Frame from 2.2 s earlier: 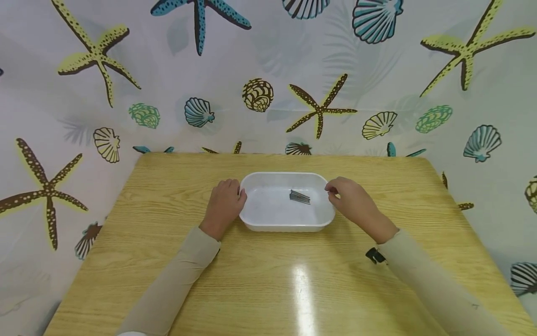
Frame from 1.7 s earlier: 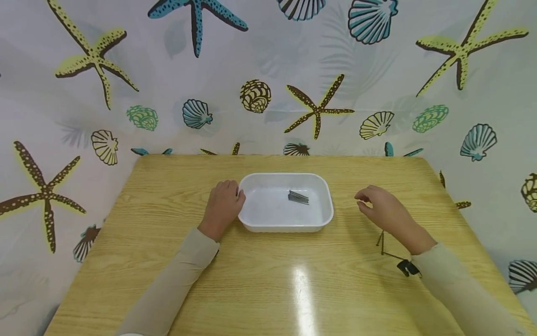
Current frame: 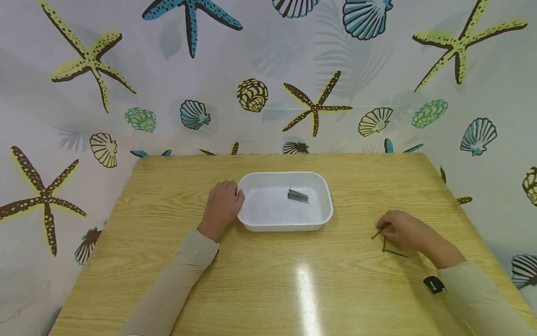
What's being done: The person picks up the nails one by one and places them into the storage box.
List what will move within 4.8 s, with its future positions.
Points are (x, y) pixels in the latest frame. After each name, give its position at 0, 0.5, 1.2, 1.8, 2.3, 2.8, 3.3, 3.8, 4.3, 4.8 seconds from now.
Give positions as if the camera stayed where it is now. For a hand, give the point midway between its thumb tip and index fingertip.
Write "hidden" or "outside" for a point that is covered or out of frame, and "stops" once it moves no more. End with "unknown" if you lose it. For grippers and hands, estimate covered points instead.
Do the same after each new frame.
dark metal nail: (378, 232) (374, 229) (371, 224) (370, 223) (366, 221) (360, 213) (357, 208) (349, 199) (330, 194) (315, 197)
right hand: (375, 227) (373, 227) (371, 225) (370, 224) (367, 222) (363, 215) (359, 210) (351, 203) (335, 198) (321, 200)

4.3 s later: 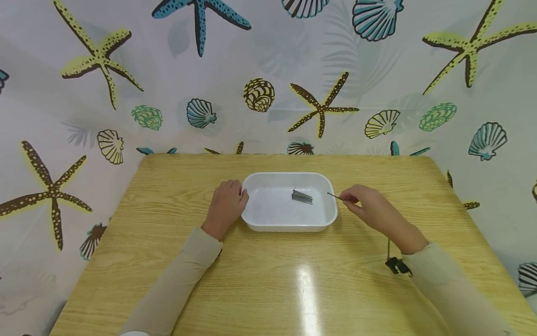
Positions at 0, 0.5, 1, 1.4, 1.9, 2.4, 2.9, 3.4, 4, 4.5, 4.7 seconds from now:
dark metal nail: (336, 196) (321, 198) (306, 198) (303, 203) (301, 203) stops
right hand: (340, 200) (326, 201) (312, 204) (309, 205) (306, 204) (305, 202) stops

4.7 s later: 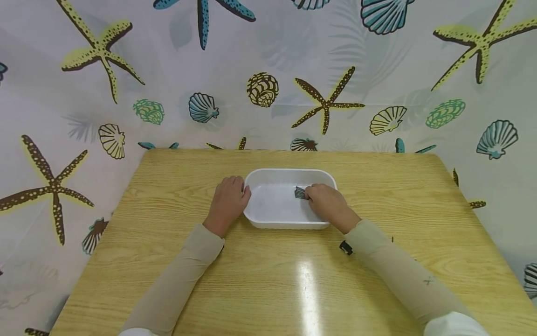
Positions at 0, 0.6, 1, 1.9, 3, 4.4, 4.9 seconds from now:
right hand: (309, 197) (306, 195) (311, 192) (361, 198) (392, 227) (393, 255) (392, 255)

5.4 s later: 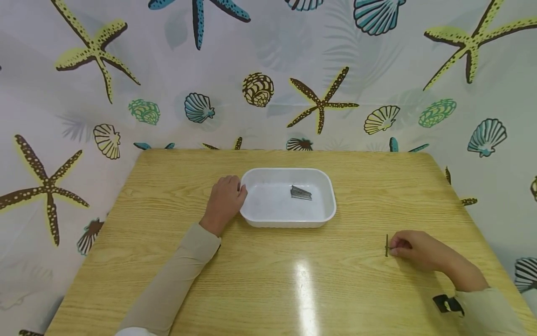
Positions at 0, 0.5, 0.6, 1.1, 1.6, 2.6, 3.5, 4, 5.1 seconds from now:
dark metal nail: (390, 248) (382, 223) (378, 220) (358, 204) (330, 194) (303, 204) (297, 201) (295, 198) (294, 196)
right hand: (386, 245) (378, 224) (375, 221) (356, 206) (330, 196) (303, 204) (298, 201) (297, 199) (297, 196)

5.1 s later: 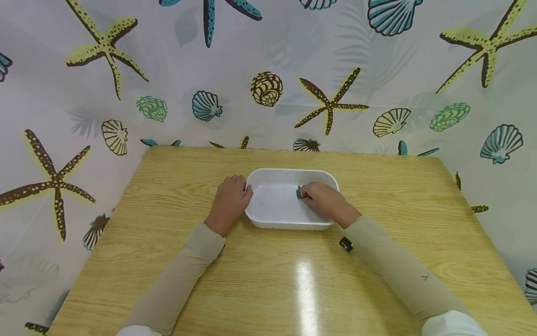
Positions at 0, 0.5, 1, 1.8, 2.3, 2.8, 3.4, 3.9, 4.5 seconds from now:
right hand: (303, 198) (303, 198) (304, 197) (303, 193) (331, 186) (363, 195) (385, 219) (394, 237) (393, 245)

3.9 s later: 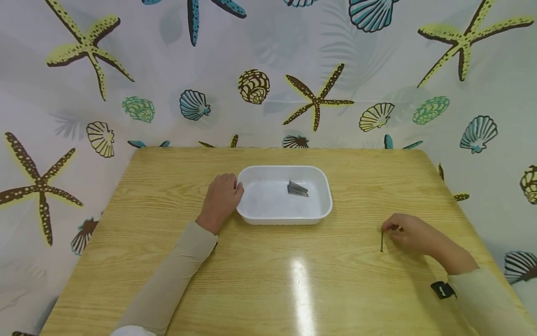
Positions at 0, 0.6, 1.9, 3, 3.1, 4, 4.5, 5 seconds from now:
dark metal nail: (382, 241) (383, 242) (376, 233) (340, 199) (335, 197) (301, 195) (295, 197) (295, 196)
right hand: (381, 228) (381, 236) (375, 233) (343, 203) (338, 200) (306, 197) (300, 199) (299, 195)

